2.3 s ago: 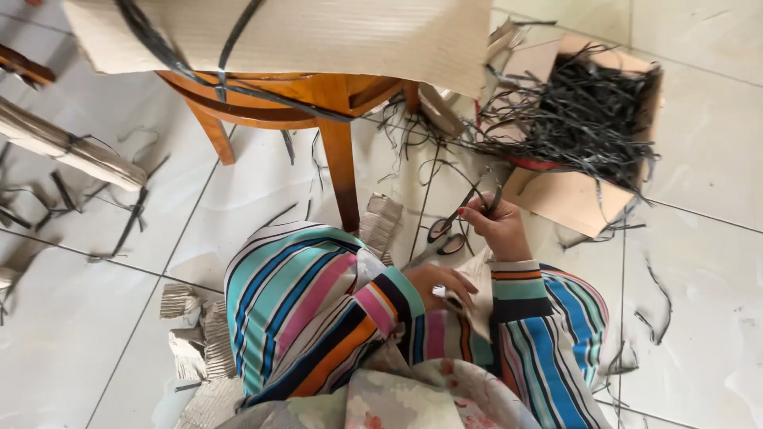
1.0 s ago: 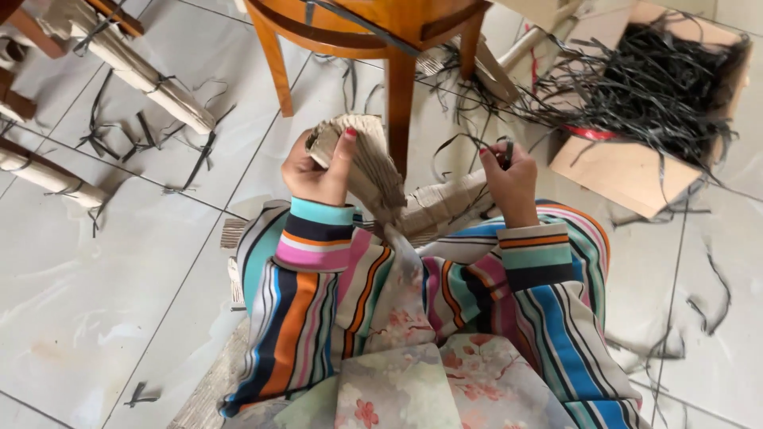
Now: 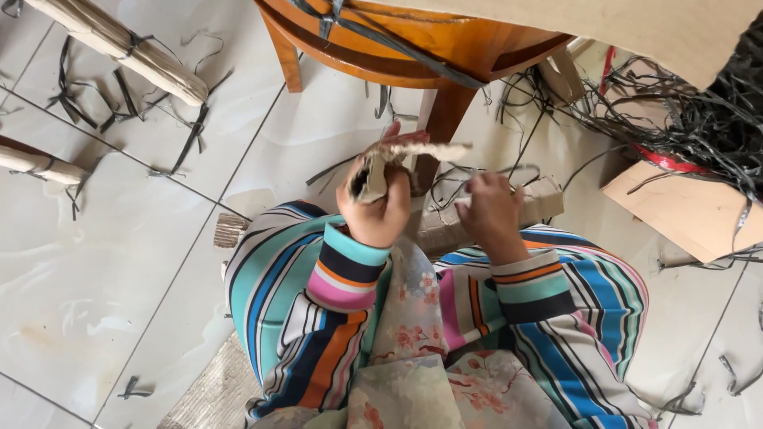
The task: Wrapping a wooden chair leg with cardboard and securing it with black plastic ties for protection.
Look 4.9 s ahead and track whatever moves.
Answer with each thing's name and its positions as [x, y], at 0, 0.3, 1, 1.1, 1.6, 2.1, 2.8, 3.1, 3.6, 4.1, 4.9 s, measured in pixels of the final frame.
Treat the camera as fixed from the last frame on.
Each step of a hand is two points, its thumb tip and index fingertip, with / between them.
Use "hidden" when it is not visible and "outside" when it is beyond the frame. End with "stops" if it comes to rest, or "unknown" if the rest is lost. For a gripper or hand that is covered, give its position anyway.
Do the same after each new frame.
curled corrugated cardboard sheet: [391, 164] [385, 172] [443, 133] [451, 128] [467, 185] [458, 132] [507, 157] [496, 144] [494, 157] [481, 152] [448, 131]
left hand: [390, 162]/[405, 149] [380, 164]/[400, 153] [425, 175]/[402, 107] [451, 176]/[423, 94] [428, 214]/[437, 142] [419, 145]/[418, 136] [444, 164]/[411, 145] [437, 150]/[430, 146] [436, 159]/[399, 154] [416, 152]/[421, 119] [405, 98]/[407, 91]
right hand: [455, 207]/[465, 194] [399, 234]/[400, 226] [403, 197]/[419, 156] [406, 190]/[422, 163] [416, 184]/[424, 166] [448, 170]/[477, 158] [496, 160]/[529, 125] [506, 149]/[546, 118] [527, 156]/[562, 156] [491, 175]/[518, 128] [489, 91]/[529, 71]

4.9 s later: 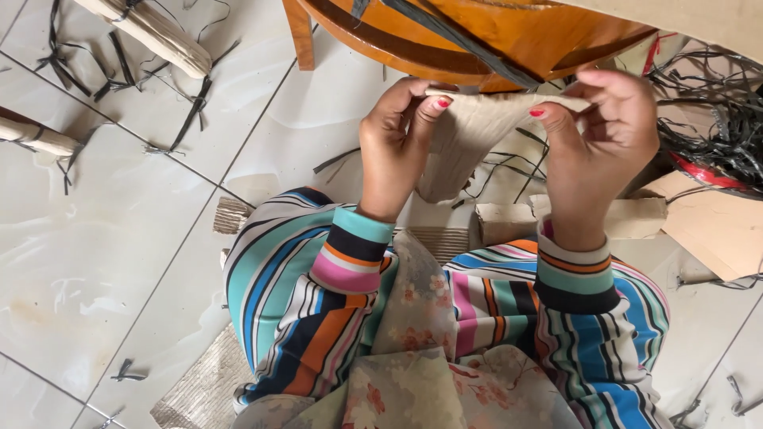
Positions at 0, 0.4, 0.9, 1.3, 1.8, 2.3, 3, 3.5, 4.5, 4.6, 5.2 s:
curled corrugated cardboard sheet: [477, 133] [475, 123] [485, 113] [482, 115] [494, 130] [487, 123] [490, 118] [487, 113] [488, 114] [490, 115] [490, 131]
black plastic tie: hidden hidden hidden [507, 164] [507, 164] [512, 158] [508, 167] [451, 126] [401, 107] [403, 114] [434, 124]
left hand: [441, 100]/[442, 91] [453, 89]/[425, 93] [487, 125]/[456, 83] [487, 133]/[436, 95] [501, 151]/[437, 145] [491, 143]/[440, 163] [490, 136]/[452, 97] [458, 122]/[446, 98] [455, 102]/[455, 98] [452, 104]/[456, 103] [471, 126]/[460, 125]
right hand: [539, 98]/[589, 78] [544, 74]/[580, 82] [519, 119]/[522, 87] [540, 162]/[536, 130] [464, 199]/[470, 195] [529, 168]/[522, 162] [535, 130]/[542, 104] [470, 128]/[492, 84] [463, 119]/[504, 99] [466, 120]/[509, 109] [525, 129]/[525, 143]

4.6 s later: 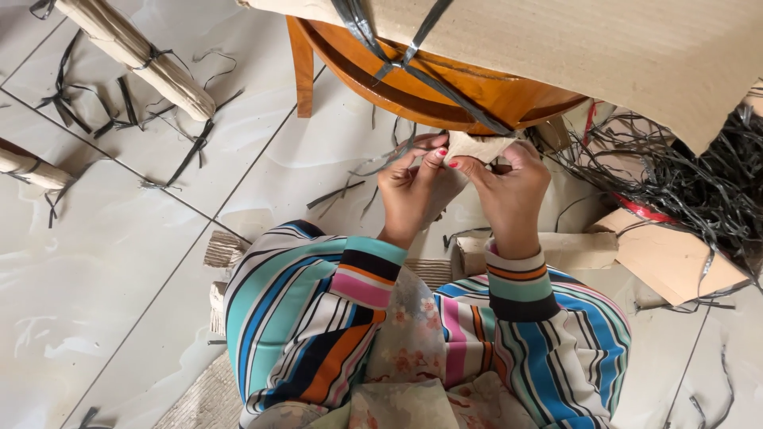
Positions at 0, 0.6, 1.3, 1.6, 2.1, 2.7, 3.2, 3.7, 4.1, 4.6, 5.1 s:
black plastic tie: [399, 153] [427, 160] [446, 164] [434, 152] [441, 160] [434, 158] [466, 170] [476, 174] [479, 179] [465, 181] [455, 169]
left hand: [442, 145]/[444, 144] [458, 162]/[449, 161] [456, 160]/[458, 160] [475, 169]/[483, 167] [486, 174]/[496, 166] [475, 168]/[483, 158] [472, 185]/[477, 185] [478, 191]/[485, 192] [481, 198]/[474, 206] [444, 168]/[459, 183] [429, 134]/[439, 153]
right hand: [453, 158]/[487, 150] [500, 166]/[501, 177] [460, 179]/[458, 187] [483, 195]/[478, 203] [461, 204]/[461, 211] [483, 188]/[481, 193] [471, 161]/[485, 169] [485, 175]/[478, 171] [467, 190]/[474, 189] [494, 180]/[479, 213] [482, 190]/[469, 214]

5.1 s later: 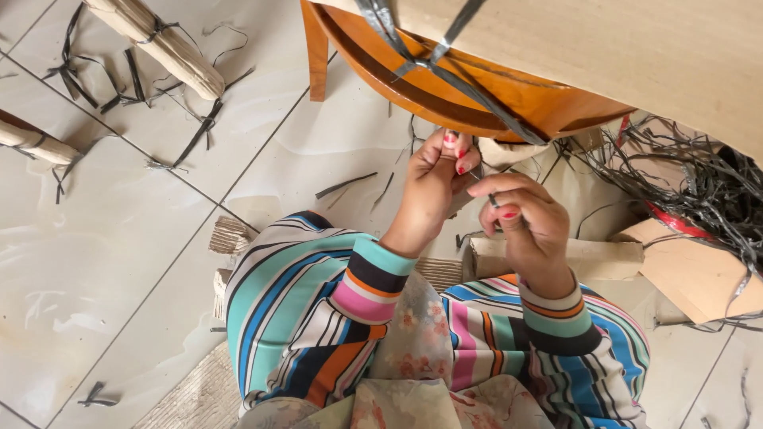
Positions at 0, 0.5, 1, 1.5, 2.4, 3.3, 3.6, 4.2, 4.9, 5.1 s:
black plastic tie: [477, 176] [490, 161] [491, 159] [498, 168] [478, 175] [482, 155] [479, 156] [492, 159] stops
left hand: [450, 133]/[459, 156] [432, 127]/[439, 143] [468, 157]/[467, 146] [474, 158]/[479, 166] [467, 184]/[466, 170] [459, 150]/[460, 165] [458, 153]/[465, 157] [474, 176]/[454, 152] [473, 171]/[450, 160] [471, 171]/[448, 160]
right hand: [507, 206]/[489, 228] [539, 176]/[521, 197] [534, 181]/[507, 193] [522, 207]/[501, 211] [450, 193]/[441, 193] [491, 174]/[490, 169] [473, 163]/[478, 164] [492, 164]/[493, 162] [479, 167]/[476, 166] [482, 166]/[479, 164]

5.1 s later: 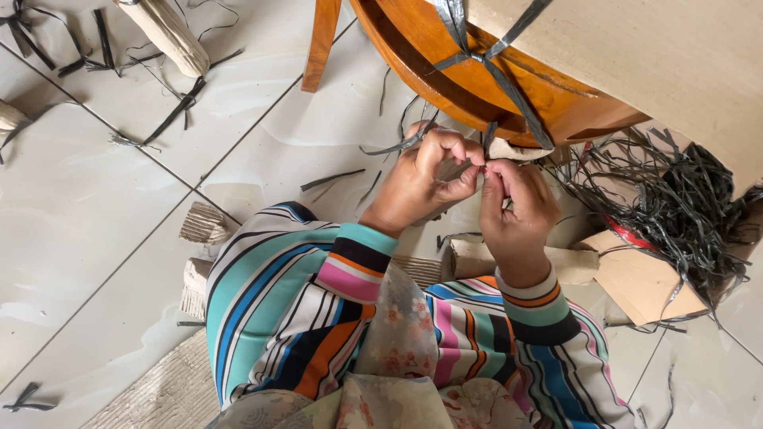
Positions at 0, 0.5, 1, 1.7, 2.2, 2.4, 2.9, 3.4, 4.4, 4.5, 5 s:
black plastic tie: hidden hidden hidden hidden hidden hidden [477, 228] [481, 233] [488, 231] [488, 222] [528, 207]
left hand: [482, 169]/[463, 157] [486, 170]/[463, 143] [480, 172]/[456, 122] [475, 175]/[458, 133] [477, 170]/[467, 153] [460, 164]/[450, 157] [458, 146]/[446, 143] [451, 284]/[443, 262] [489, 216]/[496, 223] [473, 212]/[480, 221] [453, 226]/[456, 226]
right hand: [491, 166]/[489, 164] [498, 172]/[496, 168] [492, 171]/[493, 169] [488, 173]/[489, 172] [491, 174]/[491, 167] [497, 175]/[499, 171] [524, 169]/[514, 166] [490, 245]/[488, 237] [500, 237]/[494, 234] [504, 228]/[501, 225] [526, 198]/[525, 201]

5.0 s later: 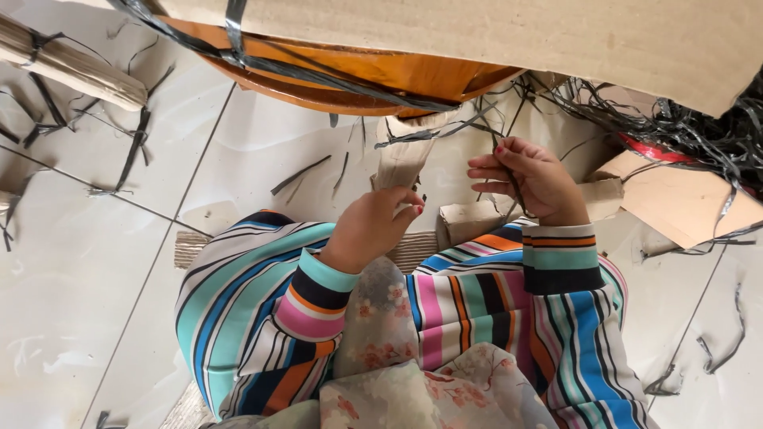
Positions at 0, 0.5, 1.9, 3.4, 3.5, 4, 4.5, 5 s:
black plastic tie: [501, 161] [490, 161] [412, 193] [404, 176] [403, 178] [399, 180] stops
left hand: [412, 206]/[420, 203] [398, 199]/[400, 192] [404, 208]/[400, 208] [395, 178]/[386, 165] [393, 181]/[387, 167] [387, 179]/[382, 168] [383, 185]/[385, 180] [394, 187]/[395, 185]
right hand: [497, 150]/[496, 154] [493, 135]/[498, 132] [422, 194]/[422, 190] [410, 183]/[401, 189] [412, 184]/[399, 190] [409, 185]/[394, 188] [407, 184]/[397, 188] [401, 185]/[397, 186]

